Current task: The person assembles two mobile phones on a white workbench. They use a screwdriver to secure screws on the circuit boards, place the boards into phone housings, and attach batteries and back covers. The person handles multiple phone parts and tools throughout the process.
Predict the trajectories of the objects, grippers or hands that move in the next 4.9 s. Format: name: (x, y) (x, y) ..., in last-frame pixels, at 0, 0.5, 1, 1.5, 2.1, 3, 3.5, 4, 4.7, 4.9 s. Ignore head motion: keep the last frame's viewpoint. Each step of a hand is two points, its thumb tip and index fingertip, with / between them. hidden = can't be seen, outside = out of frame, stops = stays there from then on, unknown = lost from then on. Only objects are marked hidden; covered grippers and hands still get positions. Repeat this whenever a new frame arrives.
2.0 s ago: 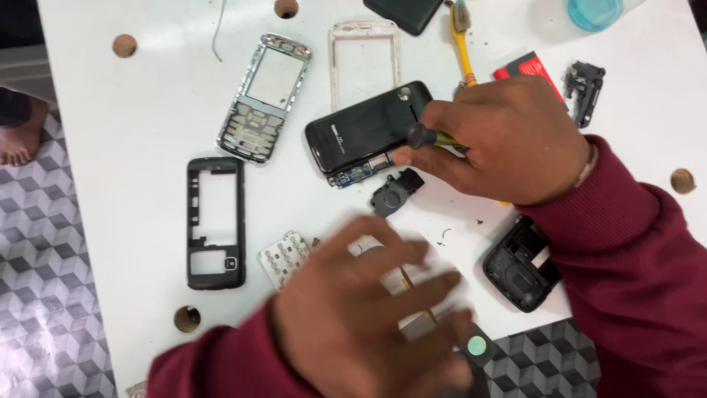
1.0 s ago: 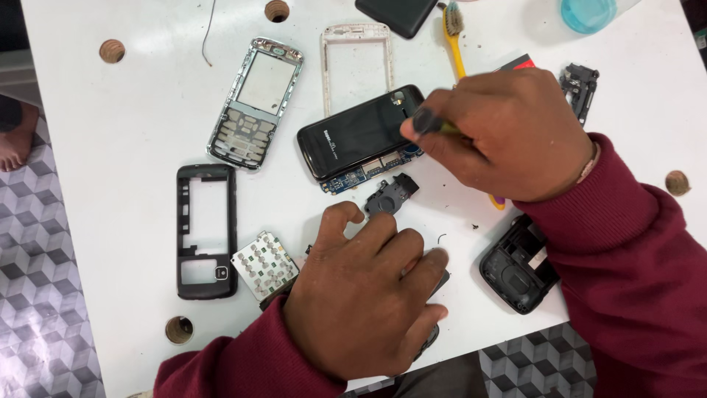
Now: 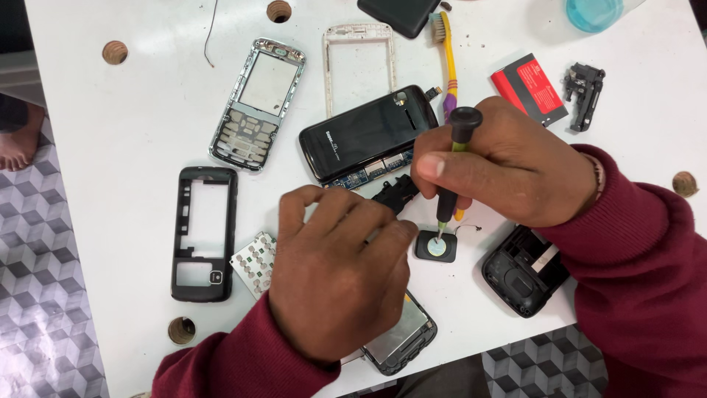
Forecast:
green and black screwdriver: (453, 171) (476, 165) (537, 92) (545, 68) (508, 78) (466, 104) stops
small square black speaker: (436, 247) (449, 244) (518, 188) (501, 158) (497, 175) stops
glossy black back cover: (368, 134) (368, 134) (368, 134) (368, 134) (368, 134) (368, 134) (364, 140) (364, 145) (356, 104) (339, 80)
black phone rear housing: (526, 269) (526, 269) (526, 269) (526, 269) (526, 269) (526, 269) (526, 269) (548, 306) (464, 150) (446, 153)
left hand: (396, 252)/(408, 235) (379, 237)/(393, 222) (385, 229)/(390, 215) (389, 234)/(390, 207) (388, 232)/(389, 207) (370, 221)/(386, 175) (360, 214)/(365, 185) (344, 193)/(364, 171) (351, 152)/(316, 116) (333, 139)/(308, 108)
right hand: (430, 160)/(440, 200) (462, 145)/(465, 198) (515, 48)/(526, 112) (539, 12)/(531, 78) (479, 68)/(522, 83) (435, 144)/(437, 140) (542, 114)/(524, 113) (542, 367)/(524, 321) (459, 186)/(432, 66) (470, 127)/(416, 58)

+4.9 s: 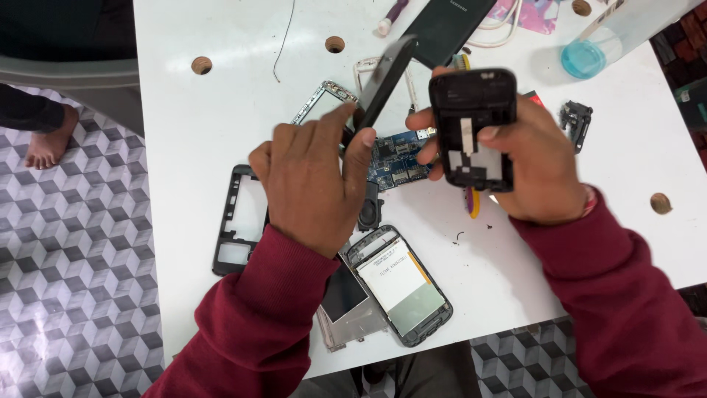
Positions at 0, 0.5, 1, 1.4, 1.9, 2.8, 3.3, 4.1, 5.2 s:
small square black speaker: (498, 177) (498, 177) (498, 177) (498, 177) (498, 177) (487, 181) (495, 184) (500, 241) (469, 272)
glossy black back cover: (381, 86) (341, 107) (377, 90) stops
black phone rear housing: (475, 129) (448, 132) (329, 110) (321, 106) (343, 120) (357, 136) (364, 134) (358, 132) (325, 121)
blue circuit board: (395, 159) (395, 159) (389, 157) (411, 154) (467, 164) (516, 189) (520, 192) (524, 232) hidden
black plastic speaker bracket: (370, 207) (370, 207) (370, 207) (370, 207) (370, 207) (370, 207) (370, 207) (370, 207) (385, 202)
left hand: (369, 133)/(348, 109) (356, 137)/(331, 112) (320, 124)/(313, 101) (314, 122)/(304, 113) (331, 126)/(308, 98) (359, 140)/(370, 121) (362, 139)/(373, 119) (360, 137)/(370, 119) (328, 138)/(336, 117)
right hand: (482, 129)/(441, 75) (456, 136)/(445, 104) (404, 176)/(414, 111) (430, 161)/(425, 127) (492, 122)/(506, 95) (485, 199)/(488, 165) (502, 194)/(504, 174) (513, 241)/(503, 232) (399, 218)/(400, 190)

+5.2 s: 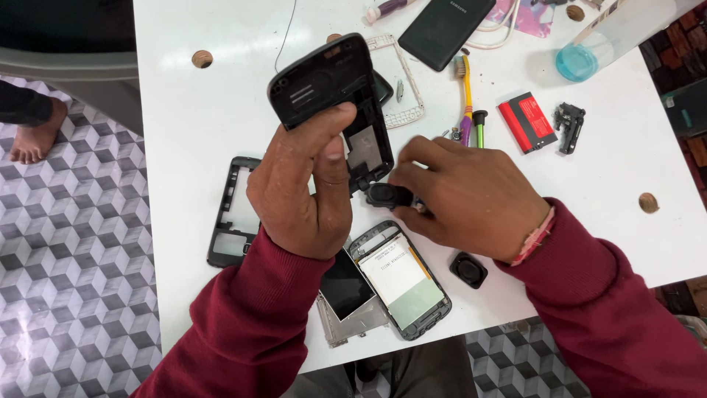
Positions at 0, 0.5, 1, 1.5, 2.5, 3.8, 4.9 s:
black phone rear housing: (334, 114) (334, 111) (337, 111) (340, 107) (367, 120) (391, 133) (411, 171)
blue circuit board: hidden hidden hidden (533, 231) (527, 239) (579, 212) (483, 147)
black plastic speaker bracket: (390, 196) (496, 210) (503, 202) (511, 203) (509, 213) (582, 193) (459, 113)
left hand: (333, 133)/(342, 112) (332, 129)/(340, 111) (334, 128)/(342, 112) (338, 122)/(345, 107) (367, 132)/(315, 81) (388, 141)/(357, 85) (401, 161)/(385, 126)
right hand: (400, 214)/(402, 186) (503, 201)/(507, 203) (512, 200)/(516, 205) (498, 219)/(502, 188) (507, 230)/(484, 200) (539, 212)/(543, 182) (411, 159)/(414, 126)

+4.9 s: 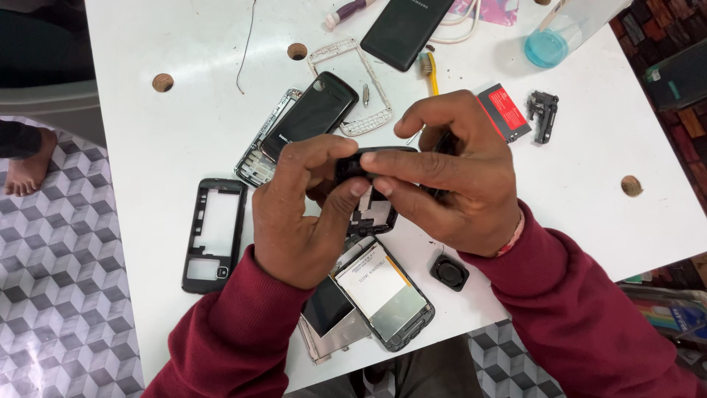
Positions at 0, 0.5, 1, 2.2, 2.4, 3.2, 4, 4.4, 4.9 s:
small square black speaker: (449, 272) (449, 272) (449, 272) (460, 272) (466, 238) (452, 236) (434, 246) stops
black phone rear housing: (373, 190) (368, 186) (369, 188) (355, 179) (356, 176) (367, 176) (363, 181) (357, 174) (380, 181)
blue circuit board: (444, 160) (442, 182) (437, 170) (504, 292) (516, 257) (513, 227) (424, 180) (401, 178) (395, 208)
black plastic speaker bracket: (359, 167) (366, 166) (369, 161) (356, 154) (359, 154) (371, 157) (360, 153) (354, 155) (372, 158)
left hand: (365, 180)/(342, 145) (359, 178)/(335, 143) (354, 176)/(329, 144) (352, 168)/(340, 138) (354, 170)/(342, 139) (364, 170)/(356, 140) (362, 172)/(341, 123) (359, 178)/(334, 117) (376, 200)/(361, 122)
right hand: (374, 177)/(367, 147) (393, 164)/(395, 138) (391, 179)/(388, 146) (468, 288)/(457, 259) (478, 255)/(475, 236) (468, 242)/(465, 220) (416, 162)/(408, 71) (375, 167)/(404, 119) (389, 171)/(414, 127)

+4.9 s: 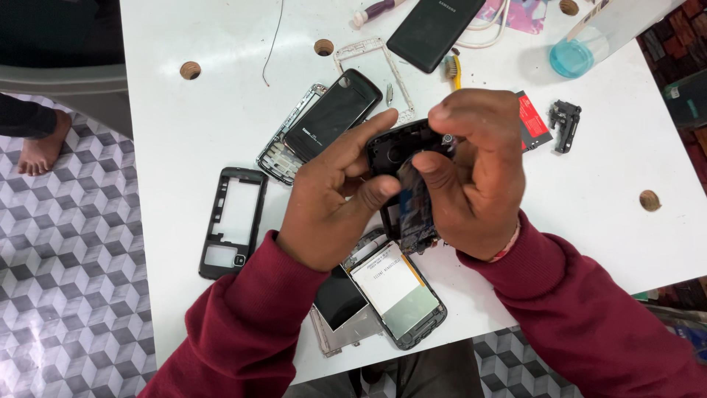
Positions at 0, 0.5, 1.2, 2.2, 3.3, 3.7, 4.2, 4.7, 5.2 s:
black phone rear housing: (404, 171) (399, 166) (319, 115) (339, 130) (360, 149) (359, 150) (328, 128) (312, 122) (333, 136)
blue circuit board: (421, 197) (415, 210) (383, 106) (358, 175) (400, 172) (409, 155) (391, 116) (376, 109) (360, 133)
black plastic speaker bracket: (398, 149) (385, 140) (290, 99) (329, 113) (357, 133) (349, 125) (296, 101) (281, 92) (299, 95)
left hand: (401, 189)/(388, 114) (386, 172)/(360, 93) (313, 123)/(267, 70) (333, 145)/(311, 82) (348, 168)/(351, 101) (346, 155)/(334, 92) (313, 126)/(266, 80) (298, 116)/(252, 66) (293, 115)/(275, 70)
right hand: (416, 161)/(445, 118) (443, 139)/(476, 83) (451, 124)/(440, 69) (405, 197)/(423, 183) (464, 157)/(468, 147) (468, 153)/(488, 135) (432, 163)/(452, 109) (399, 175)/(422, 95) (414, 157)/(412, 154)

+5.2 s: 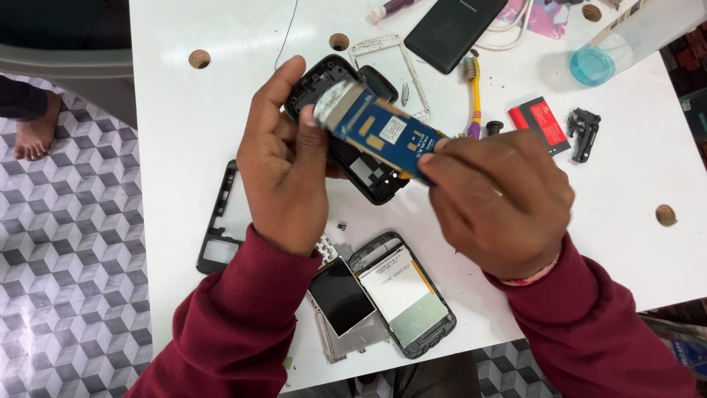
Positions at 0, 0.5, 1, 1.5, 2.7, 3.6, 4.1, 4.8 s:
black phone rear housing: (351, 133) (339, 117) (347, 133) (346, 151) (353, 157) (378, 140) (391, 165) (291, 119)
blue circuit board: (381, 130) (362, 132) (363, 145) (356, 161) (355, 162) (380, 146) (393, 167) (299, 124)
left hand: (313, 109)/(297, 62) (315, 116)/(290, 60) (317, 114)/(304, 72) (337, 121)/(312, 80) (289, 103)/(324, 83) (363, 134)/(369, 113) (415, 197)/(409, 160) (327, 169)/(316, 75)
right hand: (435, 158)/(434, 154) (433, 187)/(395, 172) (418, 188)/(398, 161) (402, 206)/(388, 177) (412, 216)/(401, 189) (408, 181)/(416, 121) (418, 176)/(411, 171) (372, 277)/(359, 221)

